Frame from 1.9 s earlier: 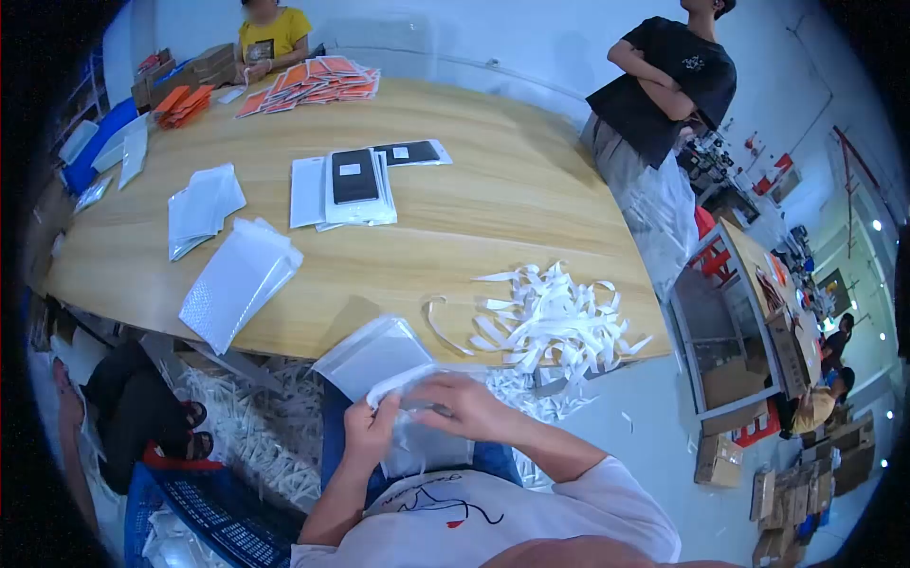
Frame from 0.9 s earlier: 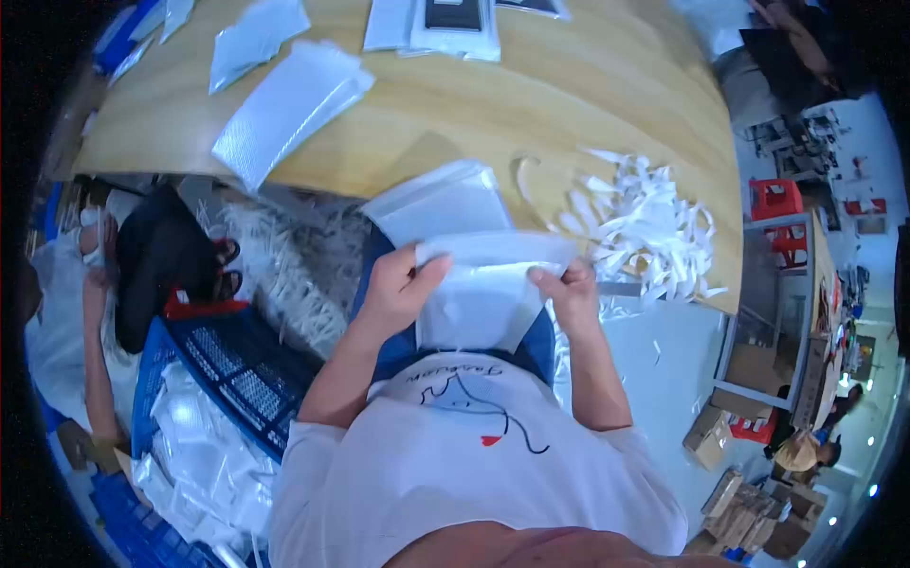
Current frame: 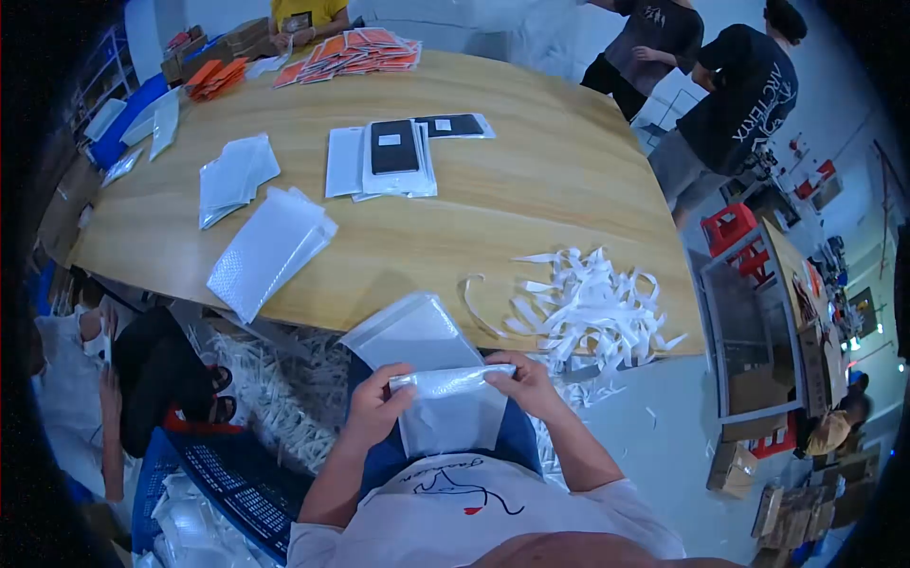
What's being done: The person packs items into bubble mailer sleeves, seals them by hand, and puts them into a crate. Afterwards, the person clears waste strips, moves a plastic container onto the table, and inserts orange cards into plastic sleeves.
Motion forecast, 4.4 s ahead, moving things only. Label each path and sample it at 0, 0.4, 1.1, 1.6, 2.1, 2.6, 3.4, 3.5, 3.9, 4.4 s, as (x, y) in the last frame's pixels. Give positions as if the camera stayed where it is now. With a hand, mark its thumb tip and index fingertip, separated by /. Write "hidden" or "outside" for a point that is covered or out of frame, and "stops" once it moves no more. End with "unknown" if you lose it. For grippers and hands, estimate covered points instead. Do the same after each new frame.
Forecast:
white bubble mailer: (452, 409) (367, 429) hidden hidden hidden hidden hidden hidden hidden hidden
white bubble mailer: (409, 338) (409, 338) (409, 338) (426, 340) (395, 334) (392, 326) (398, 358) (393, 376) (355, 449) (354, 475)
black item in clear plastic sleeve: (394, 151) (394, 151) (394, 148) (414, 178) (414, 182) (419, 177) (473, 238) (467, 264) (464, 364) (427, 387)
left hand: (410, 395)/(412, 377) (306, 434)/(306, 415) (343, 418)/(333, 402) (379, 364)/(380, 356) (379, 361)/(373, 345) (409, 338)/(408, 326) (414, 360)/(415, 347) (410, 376)/(411, 363) (378, 402)/(383, 390) (369, 399)/(386, 396)
right hand: (509, 371)/(496, 366) (484, 312)/(471, 314) (391, 195)/(392, 160) (439, 216)/(445, 185) (416, 205)/(416, 181) (400, 179)/(408, 153) (528, 245)/(531, 222) (526, 266)/(526, 241) (508, 372)/(504, 347) (464, 413)/(461, 393)

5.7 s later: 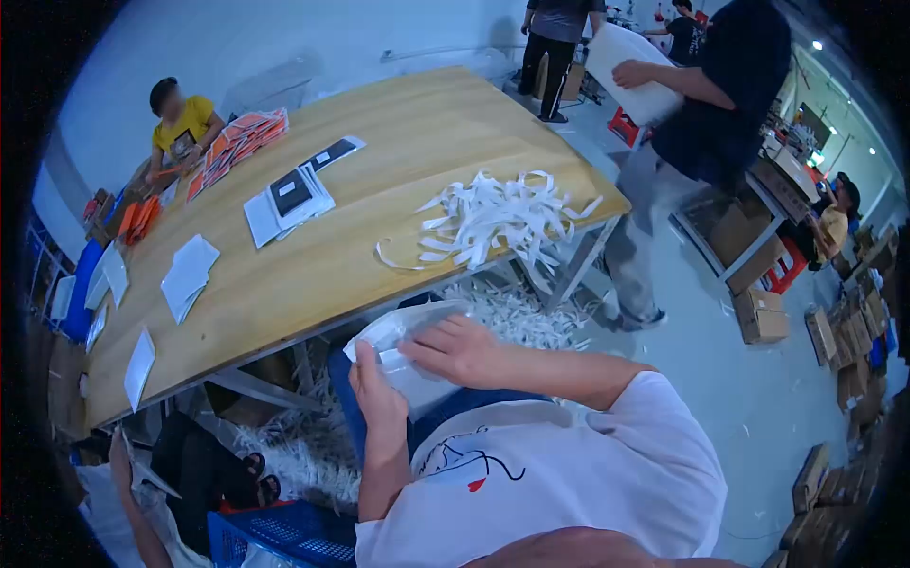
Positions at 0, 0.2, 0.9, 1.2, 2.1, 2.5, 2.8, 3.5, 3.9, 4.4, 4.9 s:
white bubble mailer: (415, 366) (424, 364) (450, 354) (449, 351) (446, 327) (454, 331) (454, 341) (324, 372) hidden hidden hidden
left hand: (359, 346)/(379, 337) (359, 347)/(383, 335) (400, 334)/(412, 341) (406, 338)/(408, 336) (406, 321)/(406, 322) (416, 327)/(417, 317) (408, 340)/(415, 327) (290, 407)/(282, 395) outside (367, 327)/(339, 302) (465, 250)/(441, 213)
right hand: (427, 361)/(410, 345) (439, 361)/(415, 344) (448, 363)/(434, 344) (433, 337)/(427, 319) (587, 216)/(578, 217) (501, 296)/(493, 282) (500, 295)/(491, 288) (429, 274)/(422, 277) (374, 288)/(368, 269) (460, 214)/(472, 181) (517, 196)/(534, 187)

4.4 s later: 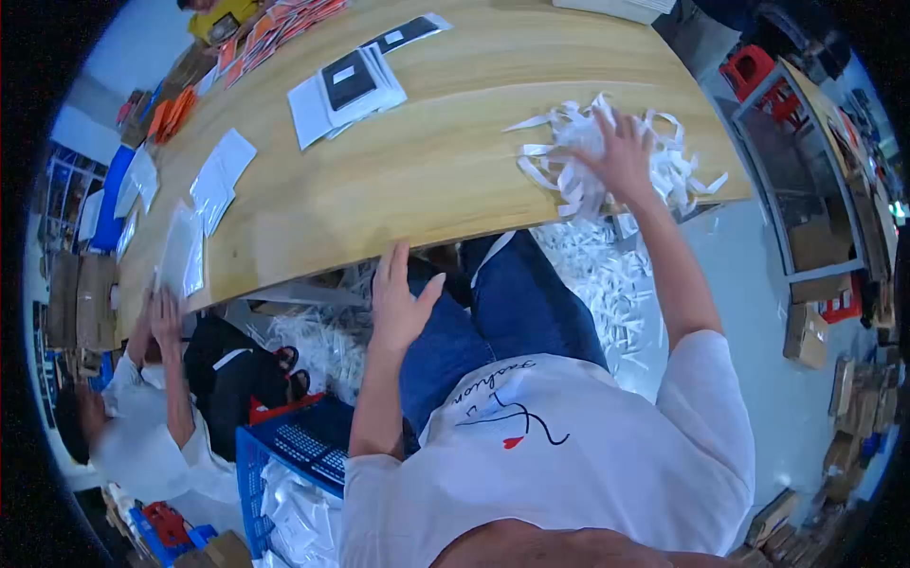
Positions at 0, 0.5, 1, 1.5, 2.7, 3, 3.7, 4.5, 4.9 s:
pile of white waste strips: (614, 159) (599, 159) (588, 152) (604, 314) hidden hidden hidden hidden hidden
small bunch of white waste strips: hidden hidden hidden (554, 142) (558, 144) (647, 214) hidden hidden hidden
left hand: (438, 279)/(405, 243) (573, 197)/(551, 141) (624, 190)/(622, 178) (613, 324)/(620, 313) (532, 125)/(512, 108) (634, 255)/(642, 224) (401, 202)/(389, 187) (404, 199)/(394, 185) (409, 196)/(398, 186)
right hand: (575, 149)/(598, 112) (646, 144)/(662, 136) (617, 170)/(616, 156) (619, 298)/(613, 292) (592, 336)/(593, 333) (582, 323)/(581, 317) (581, 304)/(579, 304) (724, 556)/(737, 431) (797, 564)/(729, 465)

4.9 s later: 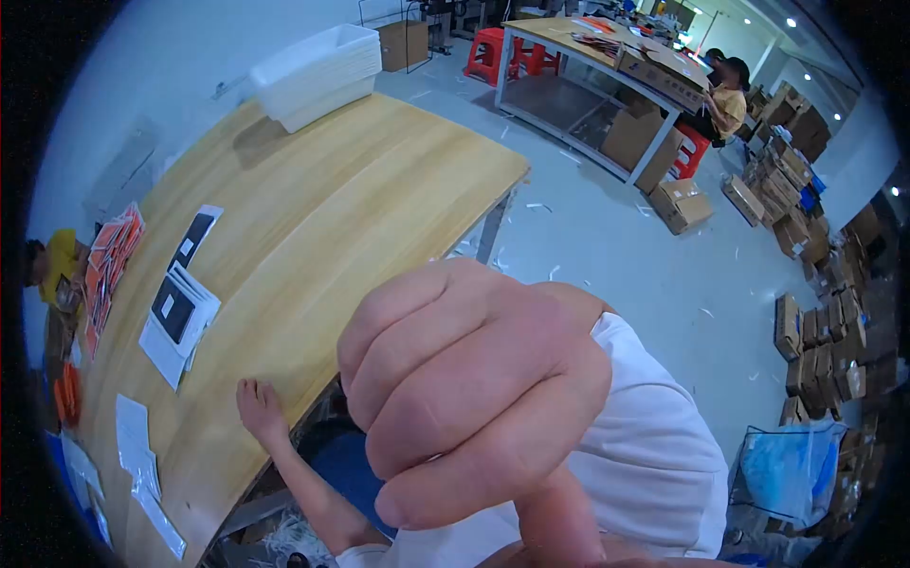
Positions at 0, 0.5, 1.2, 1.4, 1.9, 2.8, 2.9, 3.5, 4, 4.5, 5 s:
left hand: (265, 386)/(254, 382) (264, 388)/(255, 383) (269, 392)/(258, 385) (273, 390)/(261, 379) (322, 374)/(256, 321) (173, 449)/(173, 457) (175, 457)/(171, 454) (159, 471)/(130, 439) (156, 468)/(141, 432) (264, 346)/(282, 319) (295, 315)/(314, 314)
right hand: outside/(379, 513) (412, 533)/(365, 466) (346, 277)/(349, 257) (348, 275)/(350, 259) (348, 275)/(348, 255) (343, 279)/(342, 256) stops

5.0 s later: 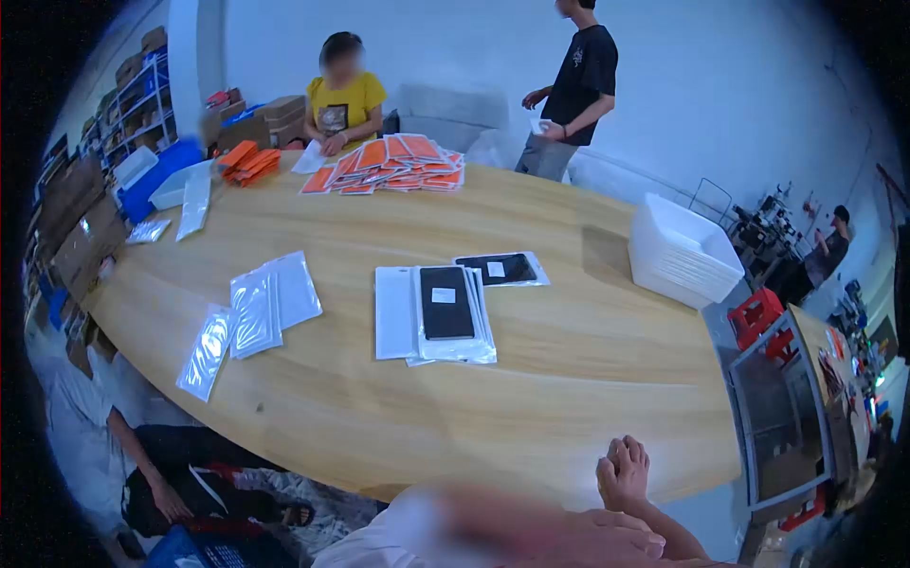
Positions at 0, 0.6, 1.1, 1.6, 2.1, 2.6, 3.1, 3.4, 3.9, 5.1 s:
left hand: (620, 506)/(614, 504) (623, 497)/(618, 493) (621, 530)/(637, 510) outside/(626, 564) outside/(613, 566) (648, 520)/(653, 503) (370, 479)/(364, 472) (369, 493)/(357, 481) (375, 487)/(360, 478) (377, 489)/(361, 475)
right hand: (603, 464)/(614, 446) (604, 464)/(615, 445) (603, 465)/(616, 445) (604, 464)/(616, 445) (603, 465)/(614, 446) (603, 464)/(614, 445) (608, 461)/(617, 444) (610, 463)/(618, 446) (612, 460)/(616, 444) (617, 450)/(617, 448)

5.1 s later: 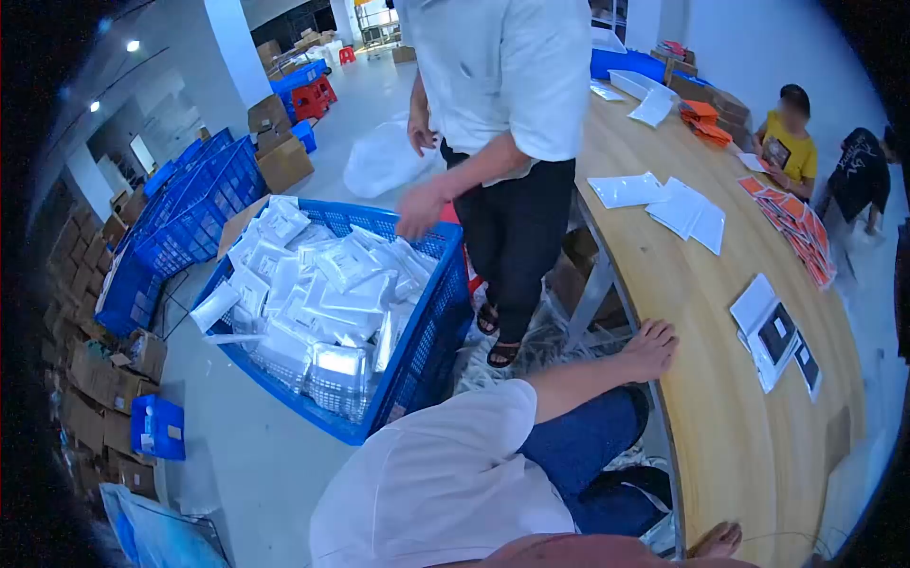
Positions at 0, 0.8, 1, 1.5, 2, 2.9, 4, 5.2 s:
left hand: (671, 356)/(675, 339) (674, 351)/(677, 337) (676, 347)/(678, 335) (677, 339)/(679, 327) (674, 345)/(675, 337) (672, 351)/(680, 334) (643, 341)/(651, 325) (610, 329)/(616, 321)
right hand: (730, 528)/(730, 529) (724, 511)/(731, 504) (723, 501)/(730, 494) (724, 481)/(730, 475) (729, 491)/(734, 485) (697, 521)/(711, 517) (556, 533)/(570, 544) (558, 517)/(568, 522)

